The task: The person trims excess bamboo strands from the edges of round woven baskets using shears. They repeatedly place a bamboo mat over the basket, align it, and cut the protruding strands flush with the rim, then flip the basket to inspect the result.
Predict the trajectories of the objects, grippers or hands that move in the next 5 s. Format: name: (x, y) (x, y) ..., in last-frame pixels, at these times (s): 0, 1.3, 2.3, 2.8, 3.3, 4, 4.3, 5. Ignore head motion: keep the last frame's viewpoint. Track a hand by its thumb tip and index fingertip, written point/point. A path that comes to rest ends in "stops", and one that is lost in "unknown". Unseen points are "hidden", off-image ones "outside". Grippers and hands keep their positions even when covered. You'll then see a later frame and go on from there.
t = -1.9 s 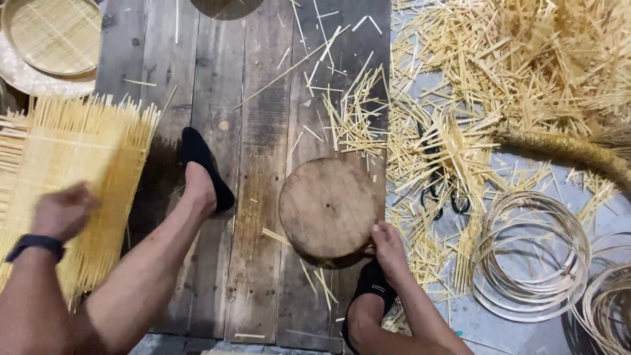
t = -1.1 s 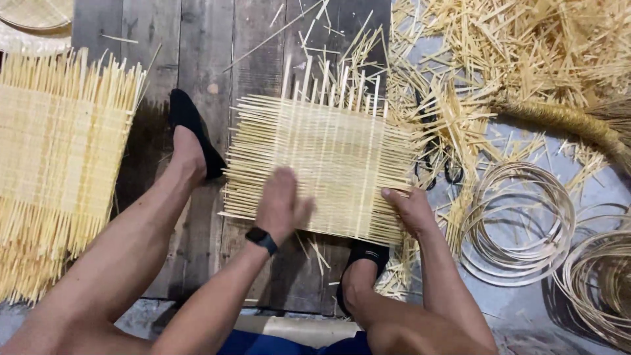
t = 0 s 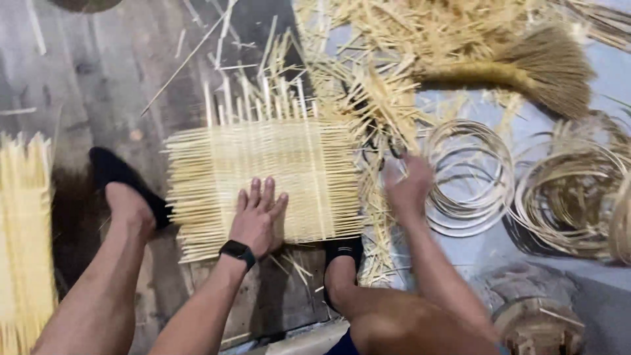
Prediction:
woven bamboo mat: (268, 183) (276, 169) stops
thin bamboo hoop: hidden (302, 149) (278, 151) (284, 195) (274, 175) (277, 174) stops
left hand: (269, 224)/(284, 192) (211, 160)/(230, 163) (175, 170)/(203, 161) (205, 175)/(210, 195) (217, 171)/(212, 158) (227, 181)/(221, 174) stops
right hand: (387, 164)/(401, 155) (392, 109)/(367, 124) (353, 103)/(338, 116) (340, 121)/(346, 146) (322, 157)/(321, 146) (323, 150)/(326, 146) stops

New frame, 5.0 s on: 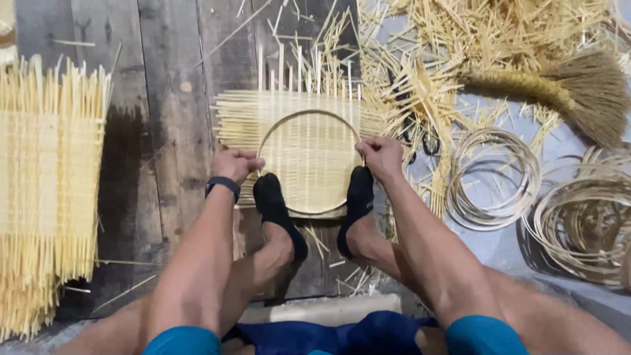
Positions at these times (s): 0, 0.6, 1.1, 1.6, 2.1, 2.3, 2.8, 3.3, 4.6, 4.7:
woven bamboo mat: (309, 154) (313, 151) (311, 165) (316, 156) (318, 161) (318, 160) (313, 168) (301, 153) (304, 150) (310, 125)
thin bamboo hoop: (310, 162) (316, 157) (312, 170) (317, 166) (318, 170) (317, 166) (313, 168) (301, 153) (304, 151) (311, 123)
left hand: (262, 163)/(255, 157) (311, 110)/(308, 101) (310, 119)/(308, 109) (311, 114)/(310, 109) (314, 109)/(311, 111) (311, 111)/(306, 112) (308, 109)/(302, 113) (302, 101)/(293, 110) (298, 114)/(266, 107) (305, 112)/(268, 101)
right hand: (359, 146)/(363, 143) (294, 225)/(303, 216) (310, 211)/(311, 202) (285, 218)/(298, 174) (296, 228)/(294, 188) (295, 213)/(295, 177) (323, 115)/(318, 120) (331, 103)/(331, 120) (415, 130)/(412, 124) (457, 127)/(461, 129)

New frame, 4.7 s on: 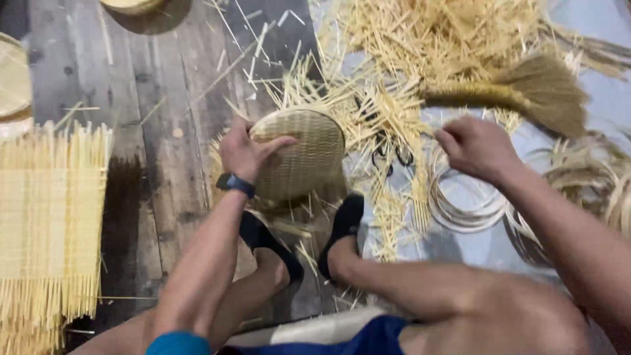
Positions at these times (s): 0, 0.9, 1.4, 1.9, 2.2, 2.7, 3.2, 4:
woven bamboo mat: (296, 158) (299, 181) (300, 177) (296, 175) (300, 173) (307, 174) (295, 173) (308, 172)
round wooden mold: hidden (300, 183) (300, 176) (297, 173) (301, 173) (308, 175) (296, 175) (311, 174)
thin bamboo hoop: (296, 156) (300, 183) (300, 176) (297, 173) (300, 173) (307, 175) (296, 175) (311, 174)
black shears: (385, 142) (385, 142) (379, 136) (375, 150) (340, 141) (348, 129) (355, 134) (345, 137)
left hand: (289, 146)/(254, 141) (332, 194)/(296, 155) (313, 209)/(316, 170) (305, 191)/(295, 147) (309, 188)/(298, 144) (307, 194)/(308, 150) (306, 201)/(318, 160) (329, 192)/(316, 147)
right hand: (431, 141)/(438, 143) (425, 115)/(421, 118) (381, 173)/(397, 150) (379, 182)/(393, 181) (354, 174)/(375, 164) (359, 153)/(367, 143) (370, 157)/(376, 153) (360, 171)/(369, 154)

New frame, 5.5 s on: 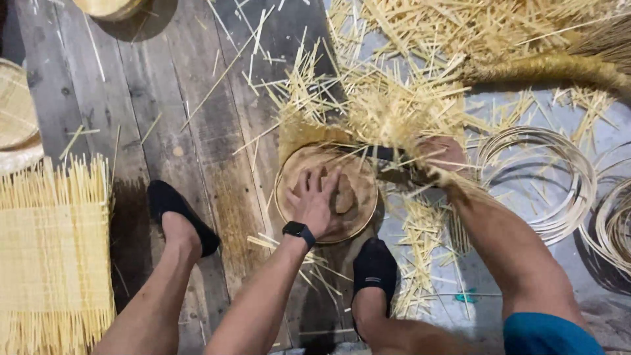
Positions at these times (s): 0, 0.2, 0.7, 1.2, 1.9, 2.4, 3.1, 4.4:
woven bamboo mat: (325, 189) (326, 189) (326, 190) (323, 195) (317, 196) (313, 196) (310, 192) (324, 205)
round wooden mold: (326, 193) (327, 192) (327, 193) (323, 196) (317, 196) (313, 196) (310, 192) (324, 205)
thin bamboo hoop: (326, 193) (327, 192) (327, 193) (323, 196) (317, 196) (313, 196) (310, 192) (324, 205)
black shears: (386, 155) (377, 154) (370, 153) (362, 154) (378, 152) (365, 157) hidden (422, 177)
left hand: (333, 215)/(337, 167) (356, 211)/(341, 170) (342, 224)/(346, 185) (345, 216)/(345, 189) (334, 234)/(341, 201) (329, 213)/(337, 171) (330, 211)/(340, 173) (337, 156)/(329, 153)
right hand: (434, 151)/(423, 141) (404, 151)/(404, 149) (399, 158)/(402, 143) (393, 152)/(395, 145) (415, 145)/(413, 149) (404, 143)/(399, 139) (511, 283)/(524, 277) (367, 193)/(369, 189)

